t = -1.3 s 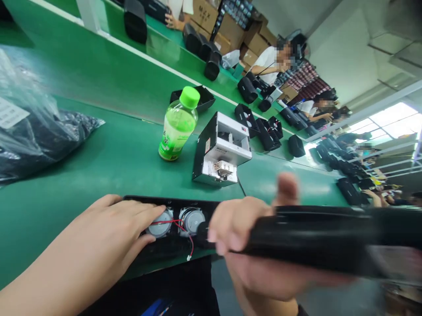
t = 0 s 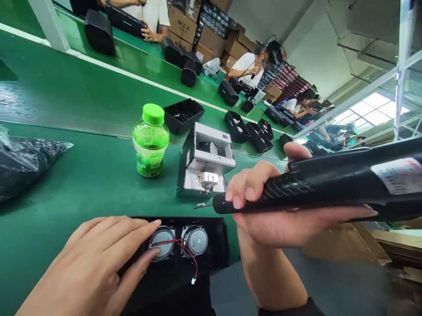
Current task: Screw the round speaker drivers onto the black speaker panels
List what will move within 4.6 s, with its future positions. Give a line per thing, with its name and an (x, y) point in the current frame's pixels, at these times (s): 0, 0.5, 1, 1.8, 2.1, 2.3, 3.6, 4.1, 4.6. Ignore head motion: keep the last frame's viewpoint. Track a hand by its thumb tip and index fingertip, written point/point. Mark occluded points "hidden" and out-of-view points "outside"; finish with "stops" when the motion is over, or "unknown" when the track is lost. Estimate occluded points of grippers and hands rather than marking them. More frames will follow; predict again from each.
black electric screwdriver: (326, 184) (201, 195) (173, 187) (171, 189) (169, 193) (171, 196) (293, 153) (294, 158) (318, 178)
left hand: (148, 247)/(160, 227) (139, 279)/(132, 218) (145, 275)/(137, 215) (146, 273)/(139, 214) (146, 271)/(136, 214) (143, 271)/(134, 214) unknown

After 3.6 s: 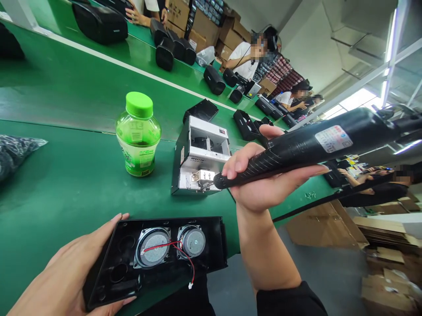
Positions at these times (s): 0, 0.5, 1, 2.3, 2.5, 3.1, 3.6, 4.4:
black electric screwdriver: (300, 151) (300, 156) (329, 179) hidden hidden hidden hidden hidden
black speaker panel with two round drivers: hidden hidden (162, 258) (162, 258) (162, 258) (162, 258) (164, 247) (165, 245)
right hand: (345, 156)/(260, 130) (350, 168)/(262, 134) (404, 192)/(295, 148) unknown

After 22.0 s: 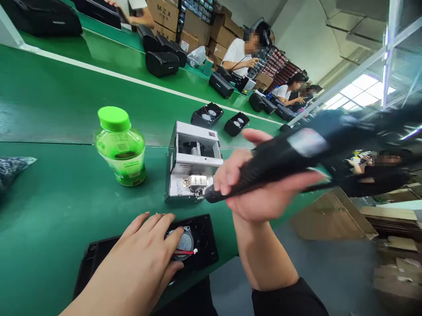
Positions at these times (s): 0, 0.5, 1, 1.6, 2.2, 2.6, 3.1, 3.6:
black electric screwdriver: (280, 158) (281, 199) (259, 192) (248, 206) (244, 202) (285, 170) (323, 212) (280, 255)
black speaker panel with two round drivers: (150, 257) (141, 260) (142, 261) (146, 257) (148, 253) (150, 253) (148, 250) (139, 254)
left hand: (170, 251)/(182, 232) (166, 249)/(180, 238) (168, 250)/(179, 240) (169, 253)/(179, 240) (171, 250)/(181, 235) stops
right hand: (337, 145)/(247, 131) (325, 203)/(247, 180) (297, 196)/(231, 180) (276, 230)/(211, 196) (293, 232)/(230, 176) unknown

